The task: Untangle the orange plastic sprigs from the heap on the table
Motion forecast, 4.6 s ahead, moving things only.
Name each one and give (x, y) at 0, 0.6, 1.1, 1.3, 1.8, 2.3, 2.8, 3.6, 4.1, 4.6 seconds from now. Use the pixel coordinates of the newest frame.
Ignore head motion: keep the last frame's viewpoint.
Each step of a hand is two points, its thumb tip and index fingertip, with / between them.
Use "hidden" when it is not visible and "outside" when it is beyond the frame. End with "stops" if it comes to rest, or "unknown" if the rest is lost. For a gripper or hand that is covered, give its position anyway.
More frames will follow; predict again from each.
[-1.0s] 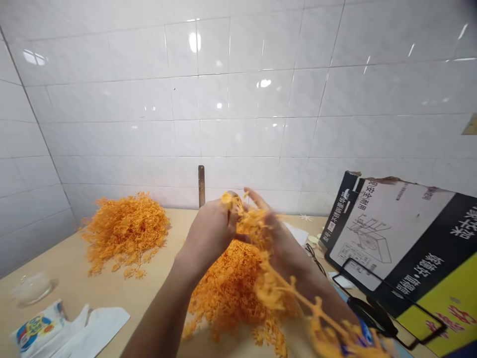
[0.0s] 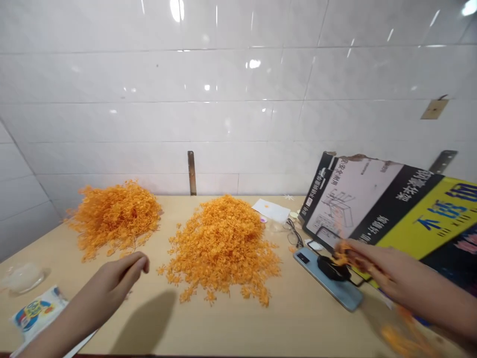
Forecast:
orange plastic sprig: (358, 264) (353, 286) (248, 197) (226, 191) (239, 185) (251, 183) (226, 203) (230, 221) (233, 204) (237, 200)
left hand: (149, 262)/(142, 281) (207, 210)/(211, 218) (208, 155)/(226, 169) (204, 159)/(219, 168) (199, 157)/(208, 166) (217, 166)/(220, 170) (237, 177)/(241, 181) (184, 163)/(189, 171) (192, 168)/(195, 170) (200, 179)/(202, 185)
right hand: (360, 258)/(336, 248) (337, 269)/(341, 273) (237, 201)/(238, 191) (209, 192)/(215, 185) (241, 180)/(242, 190) (253, 173)/(250, 181) (225, 204)/(224, 211) (226, 205)/(233, 217) (225, 193)/(224, 199) (233, 189)/(230, 193)

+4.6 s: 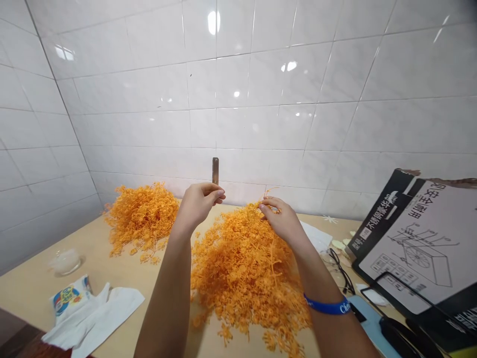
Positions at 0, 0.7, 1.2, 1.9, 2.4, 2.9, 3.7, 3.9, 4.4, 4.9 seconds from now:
orange plastic sprig: (265, 217) (266, 218) (257, 219) (283, 217) (299, 214) (265, 236) (272, 200) (269, 201) (275, 204) (269, 202)
right hand: (260, 203)/(256, 207) (259, 207)/(255, 213) (255, 204)/(253, 209) (279, 212)/(280, 230) (271, 215)/(271, 220) (261, 229)/(281, 241) (269, 194)/(269, 198) (269, 192)/(269, 198) (275, 193)/(274, 209) (266, 198)/(263, 206)

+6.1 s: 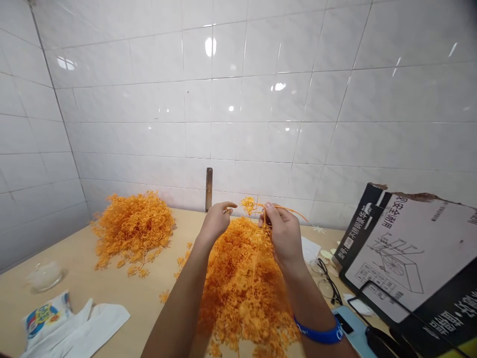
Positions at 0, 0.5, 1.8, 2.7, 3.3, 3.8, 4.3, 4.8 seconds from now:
orange plastic sprig: (262, 213) (263, 212) (256, 221) (253, 233) (223, 285) (247, 336) outside outside
left hand: (234, 211)/(238, 204) (236, 204)/(243, 200) (237, 192)/(245, 194) unknown
right hand: (265, 201)/(262, 223) (266, 201)/(262, 221) (252, 208)/(249, 224) (259, 223)/(248, 224) (213, 278)/(209, 291) (263, 333)/(260, 345) (267, 347)/outside (267, 304)/(266, 320)

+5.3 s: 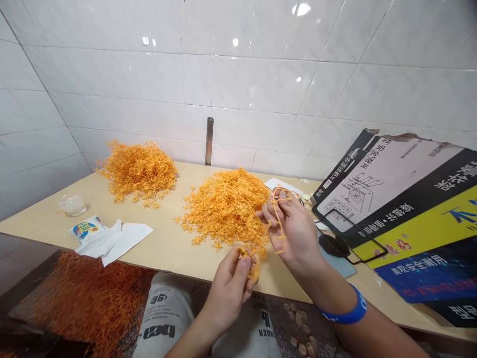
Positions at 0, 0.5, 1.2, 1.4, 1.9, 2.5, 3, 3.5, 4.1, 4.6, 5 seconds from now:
orange plastic sprig: (268, 224) (271, 217) (296, 163) (301, 146) (283, 140) (282, 155) (269, 160) (261, 169) (278, 155) (265, 154) (264, 170)
left hand: (253, 254)/(253, 265) (253, 258)/(250, 283) (238, 195)/(236, 214) (242, 150)/(248, 156) (271, 121)/(275, 126) (242, 117)/(245, 136) (249, 114)/(252, 137) (236, 118)/(239, 135) (244, 140)/(246, 148) (267, 134)/(261, 142) (207, 121)/(208, 124)
right hand: (272, 195)/(279, 199) (267, 190)/(281, 188) (314, 132)/(312, 142) (334, 119)/(326, 131) (276, 143)/(271, 143) (278, 155)/(275, 167) (254, 168)/(258, 178) (267, 180)/(275, 192) (270, 155)/(282, 170) (260, 160)/(268, 173) (256, 174)/(271, 190)

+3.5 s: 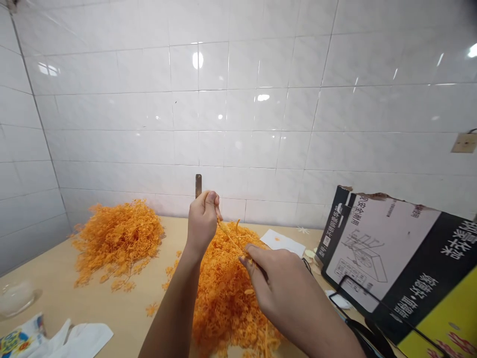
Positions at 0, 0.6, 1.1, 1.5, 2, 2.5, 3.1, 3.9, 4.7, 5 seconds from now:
orange plastic sprig: (242, 249) (260, 228) (246, 227) (244, 253) (251, 225) (253, 223) (254, 224) (267, 226) (294, 230) (302, 228)
left hand: (213, 191)/(217, 207) (227, 204)/(231, 211) (244, 206)/(241, 212) (189, 190)/(190, 191) (211, 201)/(214, 195) (219, 199)/(224, 197) (250, 217)/(257, 214) (254, 210)/(264, 207) (231, 203)/(237, 205) (234, 198)/(243, 207)
right hand: (252, 262)/(262, 283) (251, 228)/(267, 247) (242, 232)/(253, 249) (236, 259)/(254, 284) (243, 225)/(239, 233) (243, 218)/(245, 228) (250, 212)/(245, 233) (266, 210)/(264, 227) (295, 206)/(298, 233) (311, 206)/(312, 233)

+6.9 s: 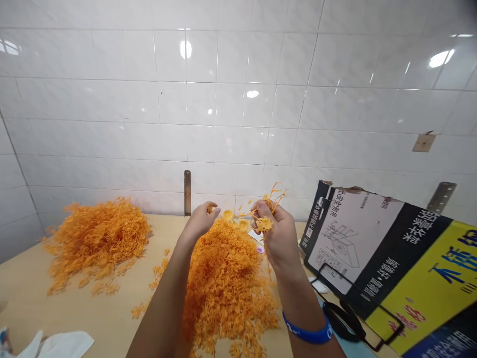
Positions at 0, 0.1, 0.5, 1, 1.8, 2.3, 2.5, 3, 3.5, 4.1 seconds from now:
orange plastic sprig: (262, 214) (260, 212) (260, 205) (241, 213) (230, 221) (236, 219) (225, 222) (218, 255) (250, 214) (253, 210)
left hand: (220, 210)/(218, 208) (219, 216)/(216, 217) (218, 196)/(228, 192) (243, 208)/(240, 179) (210, 191)/(216, 197) (210, 187)/(228, 187) (205, 186)/(218, 186) (161, 188)/(162, 195) (213, 207)/(207, 202) (212, 207)/(210, 201)
right hand: (258, 200)/(254, 213) (259, 199)/(254, 211) (258, 200)/(259, 219) (237, 209)/(236, 224) (230, 231)/(245, 250) (229, 220)/(244, 241) (217, 227)/(238, 244) (201, 266)/(231, 279) (246, 211)/(235, 220) (243, 212)/(236, 201)

